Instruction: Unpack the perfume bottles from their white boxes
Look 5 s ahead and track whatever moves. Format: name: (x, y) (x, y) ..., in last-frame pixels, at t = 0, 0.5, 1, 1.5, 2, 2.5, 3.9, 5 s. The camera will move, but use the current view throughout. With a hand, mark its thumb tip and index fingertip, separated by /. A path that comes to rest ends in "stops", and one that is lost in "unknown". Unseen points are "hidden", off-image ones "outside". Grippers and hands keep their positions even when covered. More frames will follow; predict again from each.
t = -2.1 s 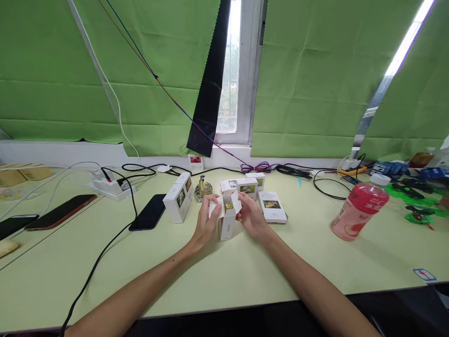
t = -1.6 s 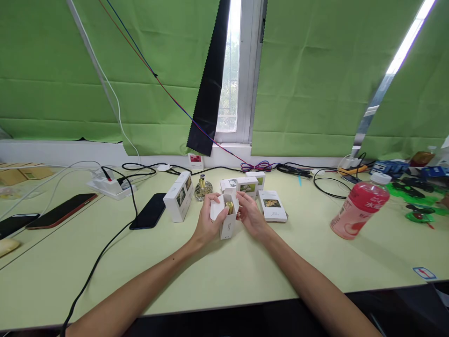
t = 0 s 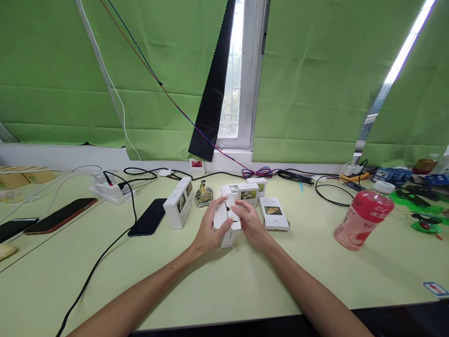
left hand: (232, 216)/(228, 198) (232, 216)/(231, 205) (236, 225)/(231, 205) (232, 218)/(230, 206) (230, 216)/(226, 205) (227, 216)/(222, 202) (224, 205)/(224, 200) (222, 206)/(229, 204)

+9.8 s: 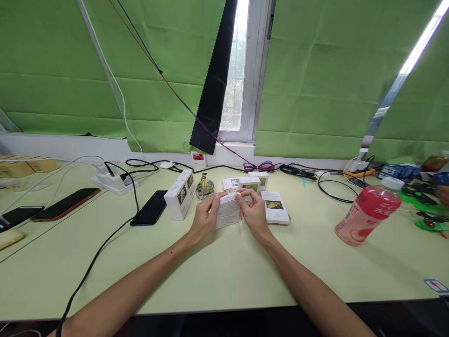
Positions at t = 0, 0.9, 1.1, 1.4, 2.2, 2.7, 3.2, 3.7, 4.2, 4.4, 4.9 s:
right hand: (237, 193)/(240, 199) (238, 193)/(240, 199) (239, 193)/(240, 200) (239, 193)/(240, 200) (238, 193)/(240, 199) (240, 191)/(241, 196) (241, 190)/(241, 195) (240, 191)/(237, 193) stops

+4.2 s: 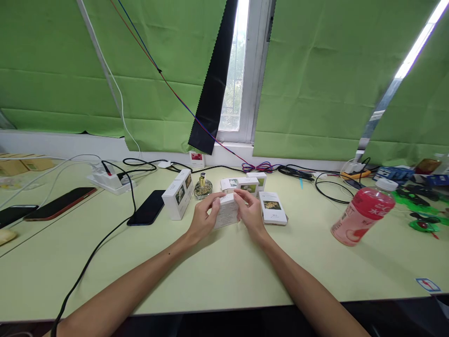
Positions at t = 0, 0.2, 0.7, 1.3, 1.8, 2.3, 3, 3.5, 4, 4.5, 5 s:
left hand: (220, 199)/(226, 197) (220, 199)/(227, 196) (220, 200)/(227, 196) (221, 200)/(227, 195) (221, 200)/(230, 196) (222, 201)/(233, 198) (229, 206)/(235, 198) (228, 206)/(231, 202) (218, 198)/(229, 199) (218, 197)/(228, 196) (224, 201)/(229, 193)
right hand: (235, 194)/(233, 192) (235, 194)/(232, 191) (235, 194)/(232, 192) (235, 195)/(232, 193) (235, 196)/(231, 193) (237, 195)/(231, 191) (239, 192)/(232, 194) (232, 196)/(230, 193) (228, 199)/(226, 190) (217, 210)/(227, 188) (223, 204)/(224, 193)

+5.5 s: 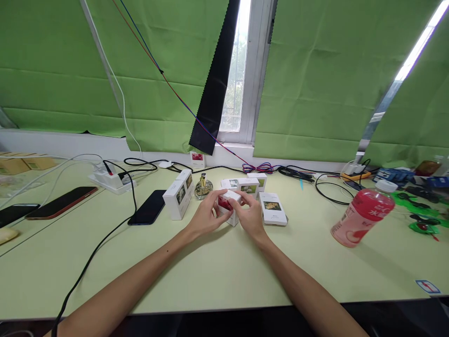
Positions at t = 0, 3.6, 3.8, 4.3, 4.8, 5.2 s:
white perfume box with red picture: (230, 208) (248, 196) stops
left hand: (231, 211)/(229, 192) (239, 200)/(236, 188) (238, 200)/(236, 199) (239, 210)/(231, 218) (227, 212)/(241, 220) (239, 213)/(252, 223)
right hand: (231, 198)/(232, 191) (222, 208)/(234, 225) (223, 208)/(233, 227) (230, 204)/(235, 223) (228, 213)/(233, 231) (227, 214)/(231, 232)

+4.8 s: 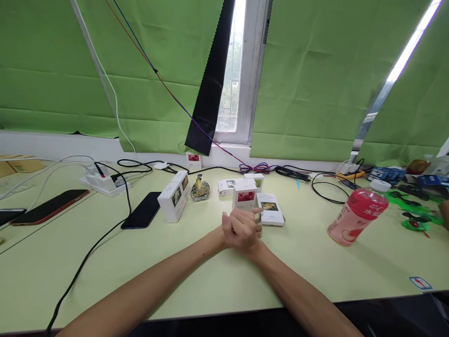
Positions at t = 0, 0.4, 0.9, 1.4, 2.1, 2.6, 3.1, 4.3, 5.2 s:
white perfume box with red picture: (246, 198) (246, 198) (246, 198) (246, 198) (246, 198) (246, 198) (246, 198) (255, 196) (255, 197)
white perfume box with yellow picture: (270, 209) (270, 210) (263, 216) (255, 224) (220, 229) stops
left hand: (224, 214)/(238, 222) (236, 214)/(249, 224) unknown

